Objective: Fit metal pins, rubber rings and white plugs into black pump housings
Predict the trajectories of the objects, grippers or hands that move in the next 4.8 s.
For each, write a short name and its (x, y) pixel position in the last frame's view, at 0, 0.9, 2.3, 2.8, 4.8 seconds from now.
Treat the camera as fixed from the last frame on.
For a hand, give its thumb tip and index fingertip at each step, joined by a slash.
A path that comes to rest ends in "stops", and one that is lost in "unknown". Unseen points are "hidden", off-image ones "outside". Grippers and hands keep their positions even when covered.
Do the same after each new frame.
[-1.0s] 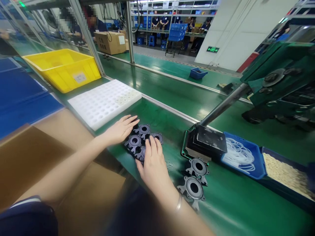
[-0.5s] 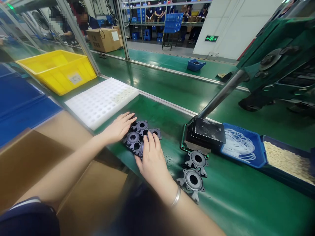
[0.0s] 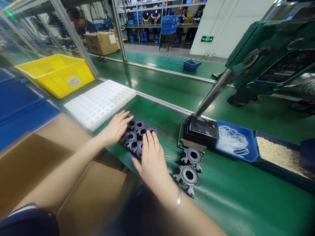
black pump housing: (193, 155) (177, 152) (166, 144) (166, 143) hidden
black pump housing: (189, 175) (170, 172) (157, 160) (156, 160) hidden
left hand: (126, 125)/(133, 117) (148, 171)/(158, 139) (147, 165)/(157, 139) (147, 167)/(156, 139) unknown
right hand: (135, 156)/(144, 135) (164, 179)/(173, 156) (151, 167)/(160, 146) (151, 167)/(160, 146) unknown

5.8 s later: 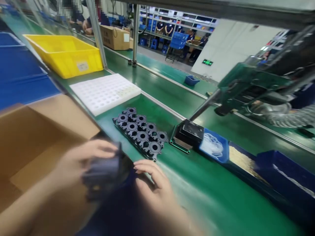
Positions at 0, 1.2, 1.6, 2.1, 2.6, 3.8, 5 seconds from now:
black pump housing: (107, 167) (183, 163) (184, 166) (185, 168) (188, 167) (200, 164) (181, 156)
black pump housing: (97, 182) (171, 179) (172, 180) (173, 182) (175, 183) (202, 187) (170, 168)
left hand: (105, 167)/(112, 158) (214, 112)/(210, 104) (218, 101)/(216, 99) (219, 98)/(219, 97) (209, 106)/(209, 100) (205, 176)/(203, 158) (173, 148)/(176, 140)
right hand: (139, 182)/(136, 170) (196, 176)/(196, 176) (197, 178)/(199, 176) (199, 178)/(203, 179) (208, 178)/(203, 177) (209, 176)/(213, 178) (175, 180)/(185, 155)

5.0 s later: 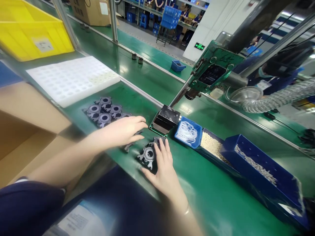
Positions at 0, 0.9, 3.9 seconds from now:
black pump housing: (158, 144) (149, 137) (150, 137)
black pump housing: (149, 155) (138, 151) (141, 151)
left hand: (142, 138)/(147, 130) (130, 154)/(140, 134) (113, 160)/(116, 158)
right hand: (144, 167)/(155, 144) (133, 157)/(141, 136) (184, 132)/(184, 131)

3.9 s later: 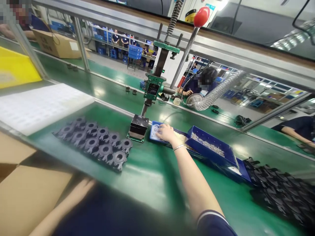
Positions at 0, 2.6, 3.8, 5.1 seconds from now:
bunch of white rubber rings: (158, 132) (148, 119) (38, 130) (71, 139)
right hand: (156, 133)/(157, 133) (147, 120)/(151, 123) (77, 111)/(84, 116) (95, 118)/(85, 117)

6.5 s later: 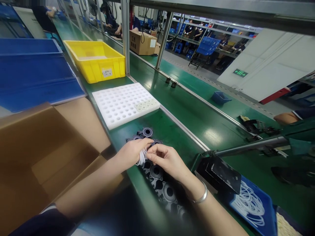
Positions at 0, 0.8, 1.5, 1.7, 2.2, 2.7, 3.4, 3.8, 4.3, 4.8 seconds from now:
bunch of white rubber rings: (142, 157) (135, 163) (142, 168) (142, 169) (145, 170) (147, 170) (149, 166) (150, 177) (148, 185) (150, 189)
white rubber ring: hidden hidden hidden hidden hidden hidden hidden (164, 167) (168, 159) (166, 159)
left hand: (150, 150)/(154, 143) (146, 155)/(150, 154) (151, 156)/(158, 151) (151, 157)/(157, 151) (153, 158)/(158, 151) (154, 157)/(159, 151) (156, 158)/(160, 151) (158, 167)/(165, 164) (161, 173)/(167, 166) (162, 175)/(168, 167)
right hand: (147, 155)/(149, 157) (162, 141)/(163, 147) (162, 142)/(159, 140) (165, 145)/(156, 139) (167, 156)/(162, 150) (166, 150)/(161, 143) (158, 166)/(157, 163) (169, 161)/(173, 167) (170, 156)/(173, 161) (174, 162)/(167, 154)

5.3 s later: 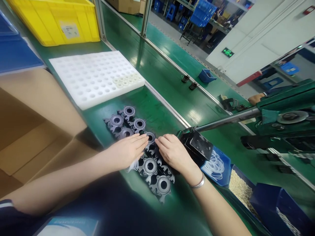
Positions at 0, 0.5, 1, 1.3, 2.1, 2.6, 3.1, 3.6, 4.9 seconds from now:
bunch of white rubber rings: (134, 165) (135, 164) (142, 157) (136, 181) (142, 180) (143, 181) (144, 183) (144, 180) (141, 170)
white rubber ring: hidden hidden hidden (153, 171) (162, 150) (162, 151) (162, 151) (162, 150) (150, 137)
left hand: (144, 153)/(150, 143) (144, 151)/(150, 143) (152, 149)/(155, 147) (149, 171)/(157, 166) (156, 168)/(161, 158) (156, 168)/(162, 157) (157, 169)/(163, 158) (156, 165)/(161, 154) (149, 152)/(151, 142)
right hand: (158, 147)/(155, 145) (153, 148)/(149, 147) (149, 159)/(152, 162) (155, 173)/(161, 175) (165, 148)/(169, 154) (169, 156)/(165, 146) (171, 165)/(164, 156) (166, 155)/(164, 144) (156, 154)/(153, 143)

